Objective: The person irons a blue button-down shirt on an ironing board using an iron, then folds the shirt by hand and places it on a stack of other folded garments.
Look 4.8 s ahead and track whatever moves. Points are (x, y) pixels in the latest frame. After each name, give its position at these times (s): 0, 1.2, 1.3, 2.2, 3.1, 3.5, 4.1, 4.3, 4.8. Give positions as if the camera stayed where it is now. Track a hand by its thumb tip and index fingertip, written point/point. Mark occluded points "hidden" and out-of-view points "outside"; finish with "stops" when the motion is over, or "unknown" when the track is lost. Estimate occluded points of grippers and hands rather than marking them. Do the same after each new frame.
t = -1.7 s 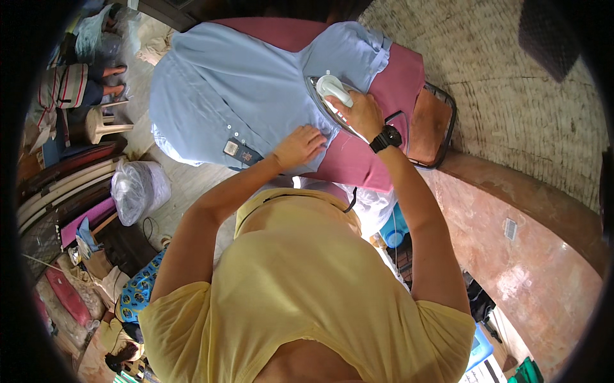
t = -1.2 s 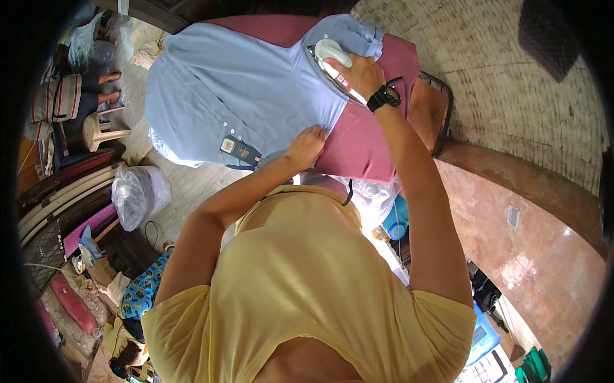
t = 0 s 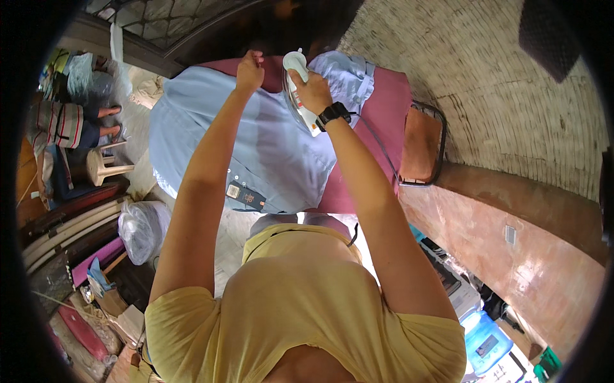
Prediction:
white clothes iron: (301, 91) (309, 129) (329, 159) (415, 146) (420, 152) stops
light blue button-down shirt: (261, 142) (265, 143) (267, 143) (274, 155) (275, 155) (275, 156) stops
left hand: (256, 65)/(261, 56) (353, 65)/(363, 64) (353, 84)/(362, 85) (336, 131)/(341, 132) (336, 130)/(338, 132) (334, 133)/(336, 133) (339, 134)/(338, 131) stops
right hand: (291, 73)/(304, 79) (302, 119)/(310, 128) (323, 150)/(329, 152) (425, 130)/(435, 137) (332, 149)/(336, 149) (329, 152)/(334, 151) (328, 155)/(336, 158) (328, 156)/(336, 160) (383, 148)/(398, 153)

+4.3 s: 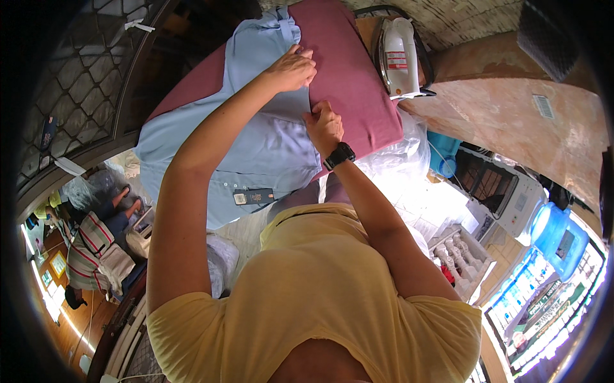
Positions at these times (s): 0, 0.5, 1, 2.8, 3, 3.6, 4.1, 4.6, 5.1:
white clothes iron: (398, 58) (398, 58) (393, 77) (326, 128) (324, 126) (319, 112) (315, 84) (347, 111) (287, 83)
light blue button-down shirt: (255, 144) (257, 147) (257, 147) (250, 138) (250, 137) (250, 135) (250, 135) (241, 141) (230, 151)
left hand: (306, 84)/(303, 81) (304, 89)/(304, 81) (299, 85)/(306, 80) (296, 73)/(297, 66) (296, 72)/(300, 66) (294, 48)/(295, 46) (261, 19)/(257, 10) (240, 70)/(228, 65) (234, 66)/(233, 45)
right hand: (306, 113)/(317, 112) (354, 75)/(374, 71) (382, 56)/(386, 68) (314, 120)/(328, 124) (309, 120)/(323, 120) (307, 101)/(322, 104) (300, 69)/(319, 75) (329, 110)/(338, 102) (264, 83)/(285, 68)

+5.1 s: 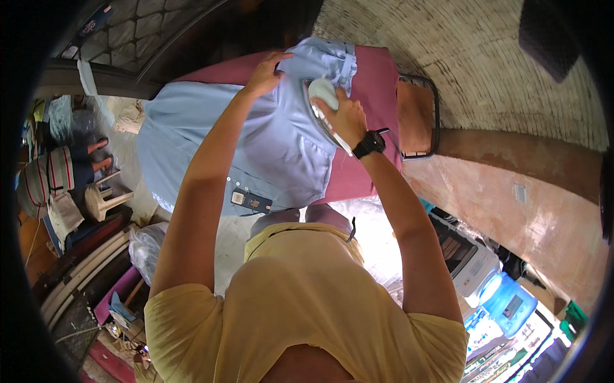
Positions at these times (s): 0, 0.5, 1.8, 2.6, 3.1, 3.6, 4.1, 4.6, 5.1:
white clothes iron: (328, 111) (298, 73) (340, 127) (338, 141) (333, 156) (319, 145) (290, 78) (308, 74) (319, 124)
left hand: (282, 73)/(292, 54) (270, 90)/(263, 90) (327, 189)/(330, 170) (299, 179)/(288, 172) (272, 90)/(260, 78) (272, 92)/(263, 87) (254, 74)/(247, 74) (261, 73)/(255, 79) (268, 93)/(260, 91)
right hand: (313, 103)/(332, 98) (279, 60)/(303, 56) (331, 130)/(334, 113) (331, 149)/(338, 135) (325, 159)/(337, 146) (312, 145)/(325, 134) (278, 65)/(298, 67) (292, 54)/(314, 60) (307, 118)/(321, 111)

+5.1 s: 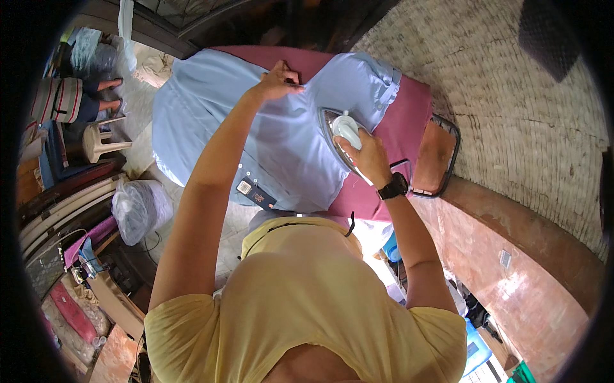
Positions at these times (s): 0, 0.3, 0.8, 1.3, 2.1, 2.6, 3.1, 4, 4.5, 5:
white clothes iron: (347, 142) (326, 97) (332, 112) (359, 102) (351, 148) (326, 90) (432, 181) (439, 160) (438, 170) (438, 170)
light blue button-down shirt: (265, 129) (265, 129) (265, 129) (265, 129) (265, 129) (265, 129) (265, 129) (236, 121) (228, 142) (158, 240)
left hand: (303, 91)/(295, 86) (293, 76)/(289, 73) (292, 68)/(289, 70) (296, 69)/(294, 68) (296, 73)/(297, 74) (275, 59)/(279, 57) (326, 191)/(343, 193) (317, 161)/(318, 158) (198, 129)/(203, 125) unknown
right hand: (339, 133)/(352, 128) (315, 88)/(333, 88) (320, 103)/(336, 103) (355, 79)/(368, 91) (340, 139)/(352, 136) (315, 79)/(332, 83) (442, 163)/(444, 171) (437, 151)/(459, 159) (245, 208)/(256, 189) (318, 269)/(325, 257)

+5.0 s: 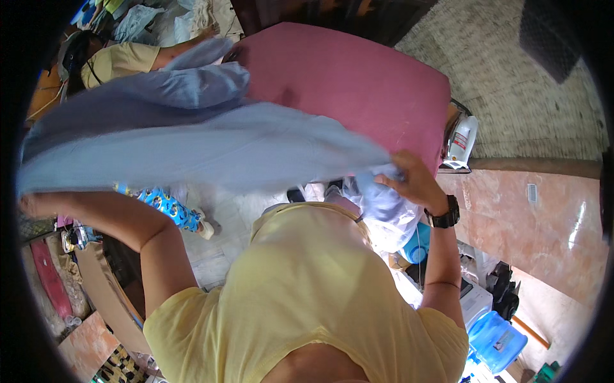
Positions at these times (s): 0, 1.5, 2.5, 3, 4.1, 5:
light blue button-down shirt: (206, 139) (318, 110) (307, 113) (313, 108) (295, 124) (434, 296)
right hand: (385, 175)/(390, 165) (421, 93)/(433, 87) (355, 143)/(363, 146) (359, 130)/(360, 126) (438, 110)/(432, 106) outside

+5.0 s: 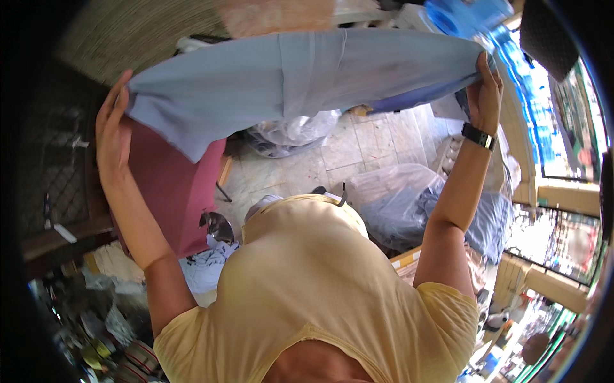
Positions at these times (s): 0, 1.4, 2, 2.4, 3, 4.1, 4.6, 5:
light blue button-down shirt: (302, 77) (492, 135) (524, 160) (515, 158) (538, 155) (511, 224) (487, 220) (488, 225)
left hand: (128, 91)/(133, 74) (502, 57)/(506, 56) (532, 96)/(536, 97) (523, 106)/(529, 108) (553, 126)/(556, 128) (534, 223)/(534, 225) (505, 211)/(506, 214) (497, 208)/(502, 216)
right hand: (484, 58)/(478, 53) (521, 239)/(522, 240) (524, 242)/(527, 244) (501, 223)/(504, 229) (514, 189)/(520, 191) (503, 192)/(507, 194) (466, 175)/(467, 178) (452, 165)/(449, 168)

